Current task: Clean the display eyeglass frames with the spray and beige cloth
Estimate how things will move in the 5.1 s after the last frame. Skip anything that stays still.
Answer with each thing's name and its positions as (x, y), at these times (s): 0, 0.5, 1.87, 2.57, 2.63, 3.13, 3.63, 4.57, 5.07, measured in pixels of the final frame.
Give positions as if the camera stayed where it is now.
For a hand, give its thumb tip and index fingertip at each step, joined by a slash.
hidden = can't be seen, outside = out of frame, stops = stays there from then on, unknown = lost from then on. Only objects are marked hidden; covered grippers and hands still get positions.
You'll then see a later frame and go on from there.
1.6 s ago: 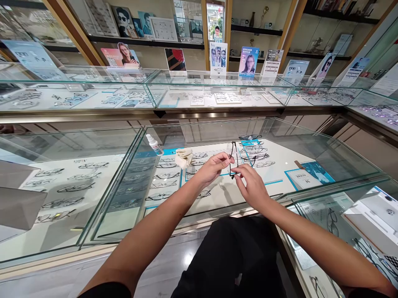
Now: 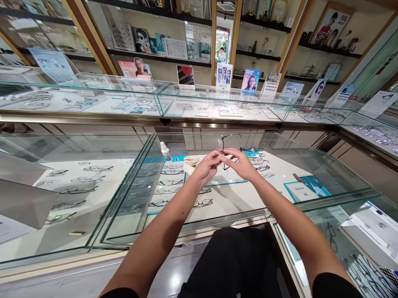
black-framed eyeglasses: (225, 151) (212, 147) (218, 146) (213, 151) (213, 151) (208, 153) (207, 155) (211, 150) (211, 150)
small white spray bottle: (165, 151) (165, 151) hidden (172, 153) (172, 154) (178, 158) (185, 158) (192, 159) (196, 160)
left hand: (223, 157)/(219, 159) (209, 151)/(209, 153) unknown
right hand: (221, 159)/(218, 153) (208, 154)/(206, 147) (217, 147)/(214, 150) (210, 152)/(208, 158) (209, 152)/(207, 159) (206, 155)/(203, 162) (205, 157)/(201, 164) (210, 151)/(207, 156) (211, 150)/(208, 155)

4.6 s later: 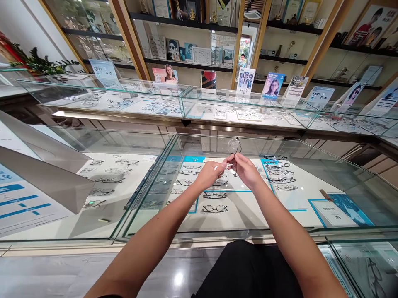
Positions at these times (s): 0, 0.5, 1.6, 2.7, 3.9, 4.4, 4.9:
black-framed eyeglasses: (235, 155) (236, 155) (241, 154) (236, 156) (232, 162) stops
small white spray bottle: (216, 164) (220, 165) (193, 151) stops
beige cleaning cloth: (209, 175) (209, 175) (209, 175) (213, 164) (220, 164) (220, 164) (217, 166)
right hand: (234, 156)/(230, 161) (236, 155)/(231, 160) (241, 152)/(237, 155) (235, 156)/(231, 161) (229, 162)/(224, 169) stops

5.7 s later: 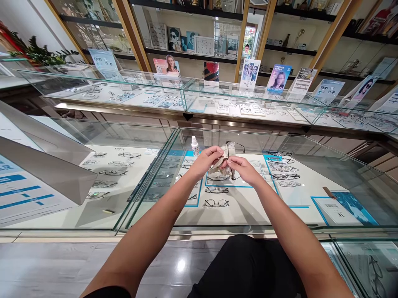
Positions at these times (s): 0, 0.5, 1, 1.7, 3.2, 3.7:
left hand: (223, 151)/(221, 157) (227, 153)/(218, 157) (228, 155)/(226, 162) (229, 156)/(229, 157) (229, 156)/(228, 157) (225, 151)/(224, 151)

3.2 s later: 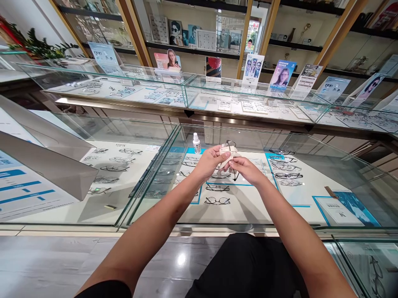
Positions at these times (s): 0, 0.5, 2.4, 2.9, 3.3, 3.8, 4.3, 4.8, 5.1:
black-framed eyeglasses: (231, 159) (232, 161) (229, 157) (218, 166) (218, 155) (227, 158) (231, 155) stops
beige cleaning cloth: (225, 158) (221, 156) (213, 170) (208, 182) (210, 178) (222, 176) (228, 175) (231, 174) (231, 175)
left hand: (232, 153)/(230, 155) (228, 149)/(227, 149) (213, 155)/(213, 161) (211, 169)/(199, 170) (219, 167)/(209, 166) (230, 166)/(218, 169) (235, 164)/(232, 166) (238, 170)/(235, 164) (236, 165)/(230, 166)
right hand: (228, 162)/(224, 170) (229, 163)/(226, 172) (233, 164)/(227, 166) (227, 173)/(222, 177) (232, 161)/(226, 158) (233, 157)/(230, 159) (234, 158)/(230, 156) (235, 157)/(234, 157) (235, 157)/(236, 159)

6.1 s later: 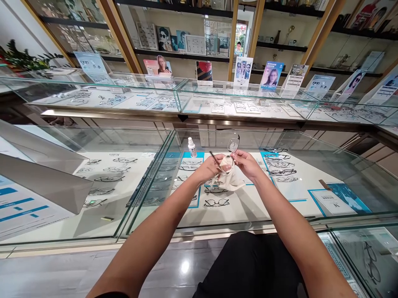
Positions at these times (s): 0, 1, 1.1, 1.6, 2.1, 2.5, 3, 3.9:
black-framed eyeglasses: (230, 154) (233, 157) (231, 158) (224, 167) (228, 158) (231, 152) stops
beige cleaning cloth: (228, 174) (204, 166) (204, 171) (207, 178) (212, 175) (219, 168) (222, 170) (226, 173)
left hand: (233, 169)/(230, 165) (209, 148)/(211, 156) (210, 150)/(213, 159) (212, 159)/(212, 168) (217, 160)/(214, 168) (224, 160)/(223, 168) (227, 161)/(231, 162) (231, 157)/(234, 162)
right hand: (232, 155)/(233, 158) (243, 149)/(240, 148) (240, 151)/(235, 150) (230, 164)/(219, 161) (234, 157)/(229, 154) (235, 150)/(228, 153) (232, 154)/(230, 155) (230, 155)/(226, 155)

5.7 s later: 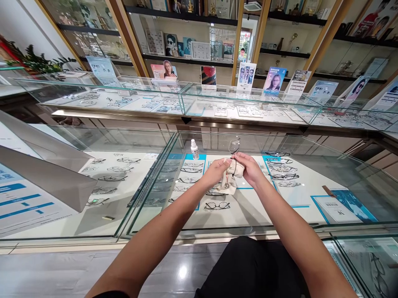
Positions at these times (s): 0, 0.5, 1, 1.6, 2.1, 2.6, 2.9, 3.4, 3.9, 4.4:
black-framed eyeglasses: (233, 154) (234, 153) (231, 154) (234, 156) (237, 156) (234, 162) (233, 164) (228, 170) (225, 171) (242, 156)
beige cleaning cloth: (230, 175) (229, 176) (223, 174) (224, 174) (223, 170) (223, 161) (223, 165) (220, 170) (221, 170) (217, 165)
left hand: (234, 160)/(232, 169) (237, 166)/(234, 167) (229, 155)/(231, 164) (233, 162)/(231, 168) (223, 150)/(226, 158) (221, 150)/(227, 151) (226, 155)/(229, 161) (231, 165)/(229, 162) (232, 159)/(222, 164) (214, 144)/(213, 149)
right hand: (234, 156)/(233, 158) (235, 156)/(234, 158) (236, 154)/(234, 154) (236, 157)/(230, 155) (242, 153)/(236, 152) (236, 155)/(236, 157) (232, 162)/(233, 165) (229, 167)/(230, 170) (229, 170)/(232, 173) (239, 159)/(240, 161)

